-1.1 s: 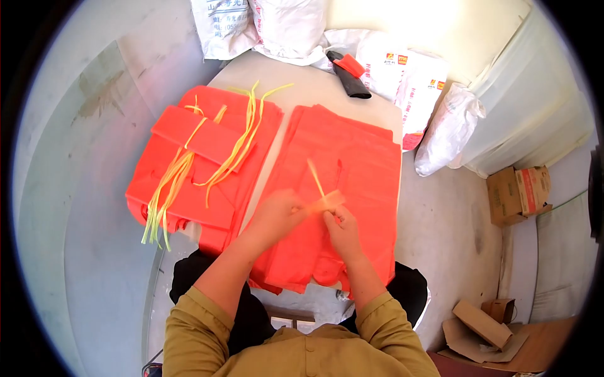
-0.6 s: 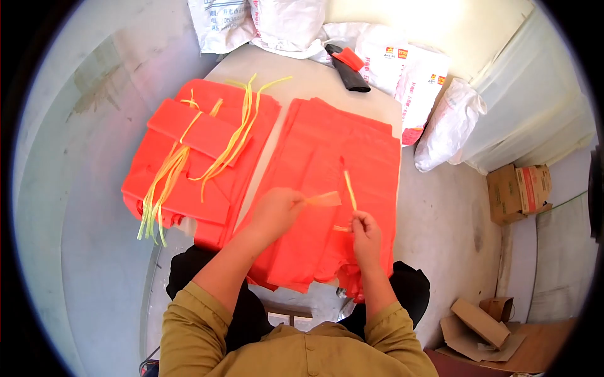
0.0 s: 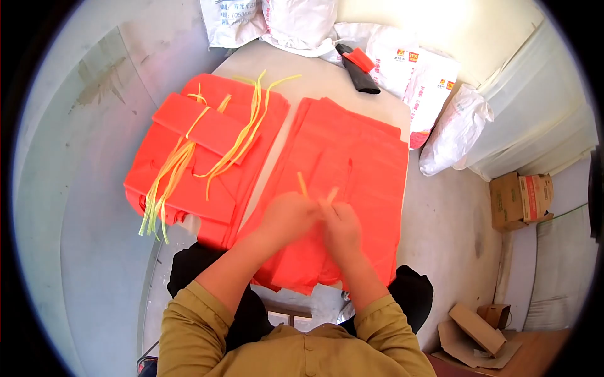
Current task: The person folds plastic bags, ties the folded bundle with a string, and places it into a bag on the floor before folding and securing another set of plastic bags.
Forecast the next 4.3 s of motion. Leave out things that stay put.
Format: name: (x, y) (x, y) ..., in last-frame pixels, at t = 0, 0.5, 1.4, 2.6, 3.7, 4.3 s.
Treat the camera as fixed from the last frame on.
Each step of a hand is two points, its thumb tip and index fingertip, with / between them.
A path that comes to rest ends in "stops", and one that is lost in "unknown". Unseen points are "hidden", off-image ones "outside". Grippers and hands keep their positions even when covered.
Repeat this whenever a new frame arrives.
yellow tying string: (315, 199) (318, 207) (317, 211) (327, 199) (320, 218) (311, 217)
left hand: (314, 214)/(313, 211) (314, 212)/(314, 209) (313, 212)/(310, 213) (315, 215)/(310, 213) (305, 202)/(299, 193) (304, 214)/(305, 209)
right hand: (324, 216)/(322, 208) (326, 220)/(324, 218) (327, 210)/(324, 220) (323, 212)/(321, 208) (330, 228)/(333, 218) (339, 231)/(354, 201)

